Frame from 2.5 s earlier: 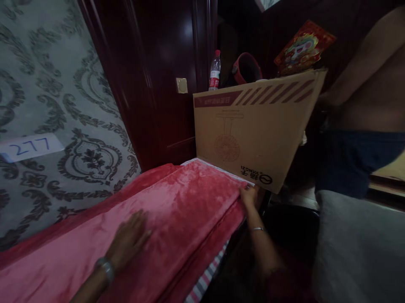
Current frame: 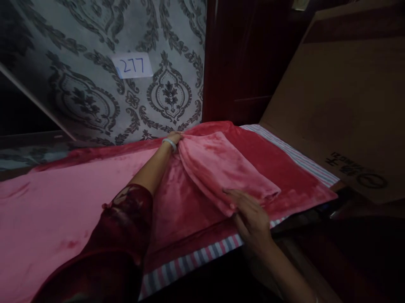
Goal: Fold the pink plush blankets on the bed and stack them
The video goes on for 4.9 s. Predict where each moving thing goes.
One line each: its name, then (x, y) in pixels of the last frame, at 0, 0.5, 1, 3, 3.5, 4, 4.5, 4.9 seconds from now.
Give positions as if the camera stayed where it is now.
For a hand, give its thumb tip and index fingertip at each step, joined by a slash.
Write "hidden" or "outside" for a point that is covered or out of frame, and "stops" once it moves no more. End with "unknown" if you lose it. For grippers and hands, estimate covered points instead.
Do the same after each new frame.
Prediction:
pink plush blanket: (155, 194) (153, 190) (153, 191) (134, 197) (135, 190) (123, 198) (124, 198) (136, 187)
left hand: (186, 138)/(184, 134) (177, 143)/(176, 139) (177, 149)/(172, 142) (195, 206)/(185, 178) (193, 202)/(189, 178) (186, 181)/(176, 167) (173, 145)/(169, 143) (203, 147)/(203, 136)
right hand: (234, 211)/(220, 197) (205, 220)/(192, 210) (205, 223)/(190, 212) (245, 247)/(233, 239) (230, 207)/(228, 199) (245, 204)/(239, 194) (243, 205)/(240, 199) (242, 205)/(237, 198)

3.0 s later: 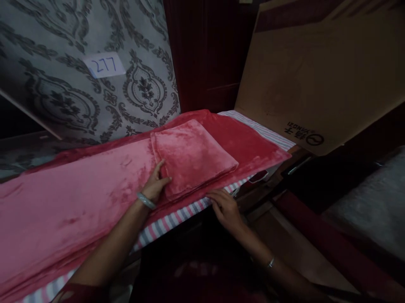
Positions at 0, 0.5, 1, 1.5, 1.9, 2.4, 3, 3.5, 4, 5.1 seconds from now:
pink plush blanket: (123, 183) (123, 177) (113, 185) (115, 188) (124, 178) (136, 175) (121, 177) (112, 190) (124, 185) (124, 185)
left hand: (173, 177)/(164, 159) (170, 172)/(167, 157) (164, 160)/(157, 152) (153, 135)/(150, 134) (181, 134)/(180, 125) (199, 136)/(196, 128) (193, 142)/(191, 132) (189, 178)/(186, 159) (191, 187)/(184, 167) (172, 155)/(164, 147)
right hand: (213, 199)/(204, 196) (204, 177)/(204, 172) (219, 174)/(215, 169) (219, 176)/(218, 174) (218, 176)/(215, 173) (217, 179)/(213, 174) (219, 174)/(216, 170) (228, 170)/(224, 171) (187, 163)/(184, 153) (174, 149)/(170, 142)

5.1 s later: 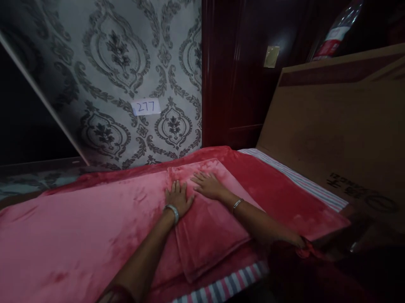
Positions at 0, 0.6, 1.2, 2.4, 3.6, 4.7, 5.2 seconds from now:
left hand: (192, 194)/(184, 182) (192, 192)/(186, 181) (189, 180)/(182, 172) (219, 238)/(208, 210) (211, 253)/(199, 222) (190, 217)/(185, 200) (182, 189)/(180, 177)
right hand: (195, 186)/(191, 177) (216, 170)/(216, 163) (208, 167)/(208, 163) (221, 205)/(218, 191) (237, 216)/(234, 200) (229, 186)/(229, 177) (193, 183)/(188, 173)

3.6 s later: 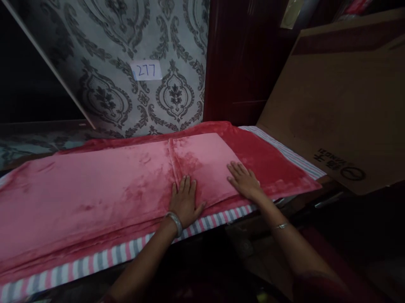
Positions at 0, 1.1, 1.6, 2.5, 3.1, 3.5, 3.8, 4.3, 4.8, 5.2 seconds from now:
pink plush blanket: (136, 183) (136, 183) (136, 183) (136, 183) (136, 183) (136, 183) (128, 186) (127, 188) (129, 185) (124, 186)
left hand: (204, 201)/(195, 181) (187, 177)/(184, 165) (181, 155)/(179, 146) (181, 152)/(177, 145) (200, 178)/(195, 161) (199, 198)/(198, 184) (179, 193)/(184, 189) (180, 194)/(181, 185) (178, 184)/(174, 175) (171, 149)/(171, 150)
right hand: (228, 178)/(226, 166) (224, 156)/(225, 149) (192, 151)/(186, 143) (214, 142)/(217, 136) (212, 177)/(208, 165) (232, 180)/(230, 171) (207, 203)/(200, 193) (195, 202)/(187, 199) (189, 215)/(186, 199) (194, 209)/(184, 200)

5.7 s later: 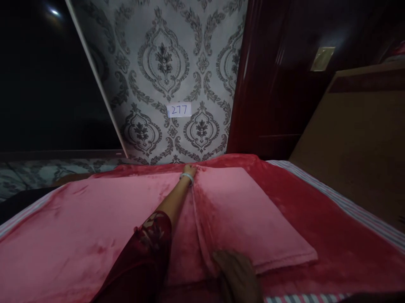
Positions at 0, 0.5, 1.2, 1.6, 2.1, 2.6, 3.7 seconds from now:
left hand: (197, 165)/(195, 166) (196, 162)/(195, 164) (219, 186)/(210, 172) unknown
right hand: (226, 271)/(211, 255) (224, 270)/(209, 257) (225, 228)/(218, 221) (228, 198)/(227, 187) (230, 174)/(230, 168) (231, 177)/(230, 171) (244, 214)/(242, 200)

